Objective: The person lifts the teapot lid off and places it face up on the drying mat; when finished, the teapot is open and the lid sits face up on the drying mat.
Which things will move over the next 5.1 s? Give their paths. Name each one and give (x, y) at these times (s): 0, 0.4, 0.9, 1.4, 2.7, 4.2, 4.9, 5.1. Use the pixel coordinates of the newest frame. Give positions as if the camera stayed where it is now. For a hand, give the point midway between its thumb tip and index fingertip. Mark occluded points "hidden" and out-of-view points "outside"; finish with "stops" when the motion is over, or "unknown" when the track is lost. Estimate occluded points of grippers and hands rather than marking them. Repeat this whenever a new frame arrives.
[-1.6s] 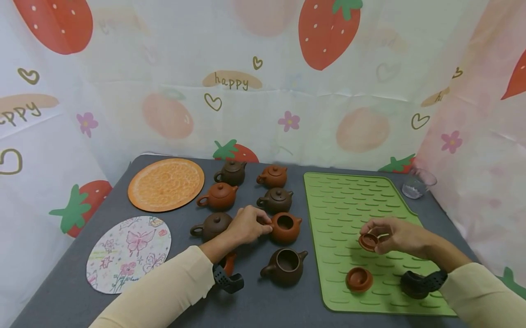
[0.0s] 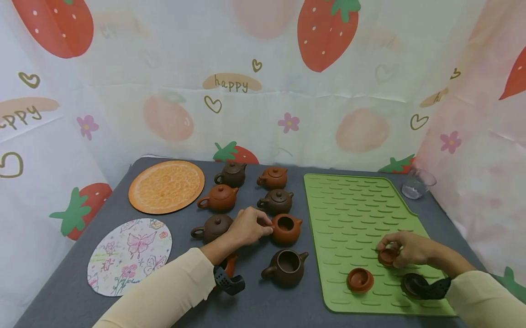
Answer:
left hand: (270, 223) (270, 223) (269, 214) (261, 200) (212, 199) (205, 221) stops
right hand: (376, 253) (376, 250) (376, 231) (371, 217) (345, 206) (296, 200) (256, 203) (245, 204)

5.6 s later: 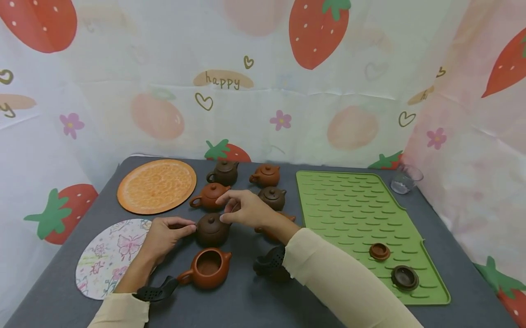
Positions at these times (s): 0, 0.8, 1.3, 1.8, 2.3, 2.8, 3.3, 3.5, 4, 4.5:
dark brown clay teapot lid: (210, 221) (210, 221) (209, 222) (208, 220) (208, 218) (209, 215) (214, 209) (216, 208) (224, 205) (239, 205)
right hand: (219, 208) (209, 217) (209, 216) (211, 214) (214, 212) (208, 204) (212, 203) (214, 203) (220, 202) (234, 203)

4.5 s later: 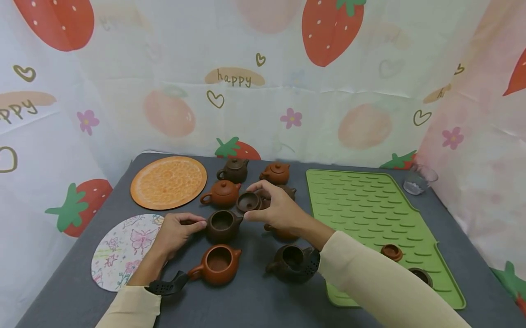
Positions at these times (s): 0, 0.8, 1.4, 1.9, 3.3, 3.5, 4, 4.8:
dark brown clay teapot lid: (249, 203) (285, 199) (311, 197) (330, 202) (349, 229) (350, 231) (352, 238) (351, 240)
right hand: (245, 201) (277, 197) (301, 195) (319, 200) (337, 224) (338, 225) (338, 233) (337, 235)

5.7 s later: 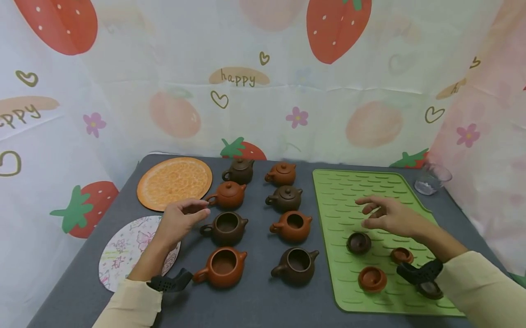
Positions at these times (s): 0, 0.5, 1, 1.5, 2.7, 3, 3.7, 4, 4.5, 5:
left hand: (211, 204) (238, 185) (260, 178) (269, 179) (273, 194) stops
right hand: (348, 209) (335, 191) (313, 183) (291, 182) (280, 189) (281, 188) (285, 186) (286, 180) (287, 180) (288, 185)

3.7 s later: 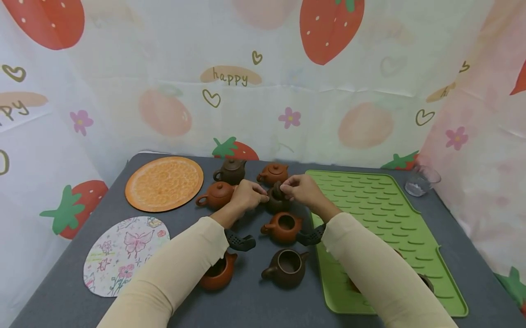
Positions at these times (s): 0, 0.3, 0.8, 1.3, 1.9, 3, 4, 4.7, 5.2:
small dark brown teapot lid: (279, 190) (281, 188) (285, 186) (287, 187) (301, 187) (331, 189) (361, 210) (376, 223) (385, 231)
right hand: (277, 187) (278, 181) (279, 180) (280, 185) (293, 186) (321, 188) (348, 207) (362, 218) (369, 226)

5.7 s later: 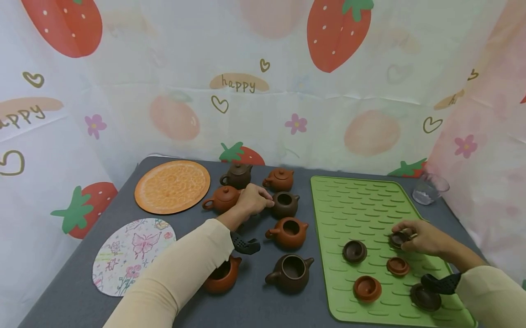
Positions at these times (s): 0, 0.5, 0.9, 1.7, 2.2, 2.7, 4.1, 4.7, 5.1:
left hand: (270, 200) (270, 200) (269, 199) (262, 185) (247, 179) (229, 178) (215, 196) stops
right hand: (383, 235) (384, 236) (385, 234) (380, 207) (371, 199) (363, 194) (309, 182) (274, 175) (255, 175)

